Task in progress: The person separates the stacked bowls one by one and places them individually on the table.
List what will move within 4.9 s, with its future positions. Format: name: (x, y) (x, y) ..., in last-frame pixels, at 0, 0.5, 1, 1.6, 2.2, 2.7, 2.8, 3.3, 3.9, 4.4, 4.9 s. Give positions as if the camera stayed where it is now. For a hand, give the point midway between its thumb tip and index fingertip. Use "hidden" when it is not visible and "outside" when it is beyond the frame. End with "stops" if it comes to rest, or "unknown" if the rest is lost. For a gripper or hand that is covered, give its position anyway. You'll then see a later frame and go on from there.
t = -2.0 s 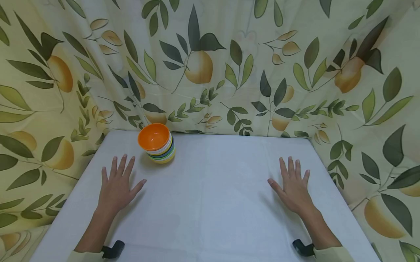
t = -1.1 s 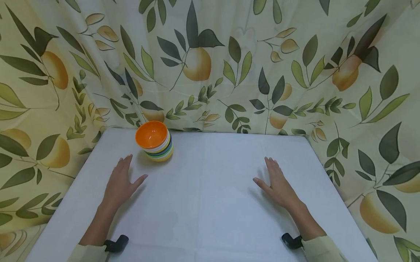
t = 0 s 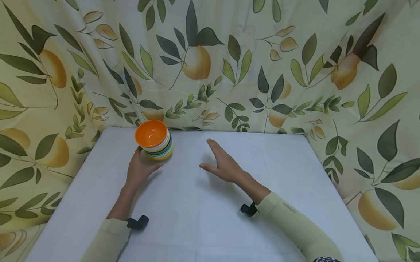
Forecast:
orange bowl: (151, 135) (151, 135) (151, 134) (151, 134) (152, 133) (158, 131) (159, 130) (171, 119) (191, 121) (200, 128) (202, 133)
white bowl: (154, 142) (154, 142) (154, 142) (154, 142) (155, 141) (160, 138) (161, 138) (163, 134) (166, 131) stops
stack of colorful bowls: (157, 148) (158, 148) (158, 148) (157, 148) (157, 147) (162, 146) (164, 145) (168, 143) stops
left hand: (160, 153) (162, 151) (164, 152) (165, 151) (166, 150) (171, 148) (171, 148) (174, 147) stops
right hand: (211, 151) (186, 140) (165, 137) (162, 133) (162, 134) (168, 131) (170, 130) (181, 121) (201, 123) (209, 129) (213, 133)

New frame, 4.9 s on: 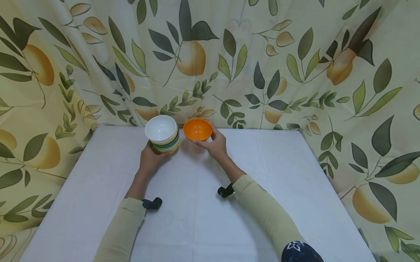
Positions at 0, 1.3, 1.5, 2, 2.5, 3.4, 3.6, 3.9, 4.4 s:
orange bowl: (198, 130) (197, 139) (197, 140) (197, 142) stops
right hand: (209, 130) (206, 140) (207, 141) (206, 143) (207, 143) (207, 145) (209, 142) (210, 137) (200, 129)

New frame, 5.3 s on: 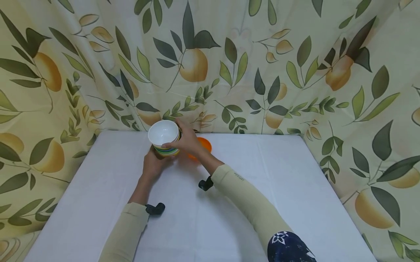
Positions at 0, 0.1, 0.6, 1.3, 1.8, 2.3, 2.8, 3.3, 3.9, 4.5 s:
white bowl: (163, 134) (163, 134) (163, 133) (162, 132) (162, 130) (163, 127) (169, 127) (185, 126) (205, 129) (218, 132)
right hand: (175, 132) (173, 133) (172, 133) (172, 132) (171, 130) (173, 128) (180, 128) (195, 127) (213, 129) (227, 132)

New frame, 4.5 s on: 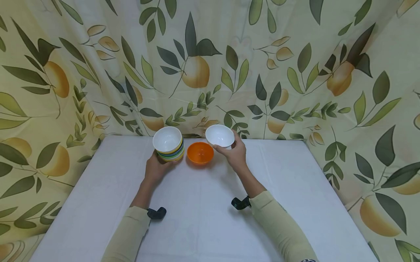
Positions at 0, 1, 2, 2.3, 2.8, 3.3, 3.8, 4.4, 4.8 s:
white bowl: (220, 137) (229, 150) (229, 155) stops
right hand: (228, 137) (237, 150) (237, 158) (238, 158) (241, 152) (227, 138) (202, 133) (183, 133) (175, 141)

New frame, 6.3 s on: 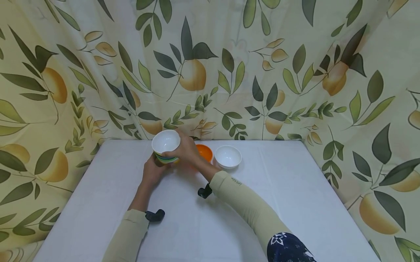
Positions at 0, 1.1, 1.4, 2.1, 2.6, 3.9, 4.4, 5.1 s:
white bowl: (166, 143) (168, 135) (172, 134) (190, 137) (204, 142) (245, 147) (256, 152) (256, 156)
right hand: (174, 143) (177, 136) (181, 134) (199, 137) (212, 142) (252, 149) (264, 153) (264, 158)

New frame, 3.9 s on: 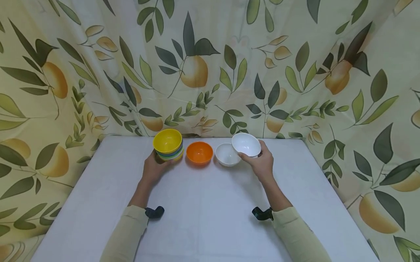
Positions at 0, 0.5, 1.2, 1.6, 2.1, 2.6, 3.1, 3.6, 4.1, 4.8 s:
white bowl: (246, 145) (257, 150) (257, 154) stops
right hand: (253, 147) (264, 151) (265, 156) (266, 156) (266, 156) (268, 150) (251, 142) (225, 139) (205, 137) (180, 140)

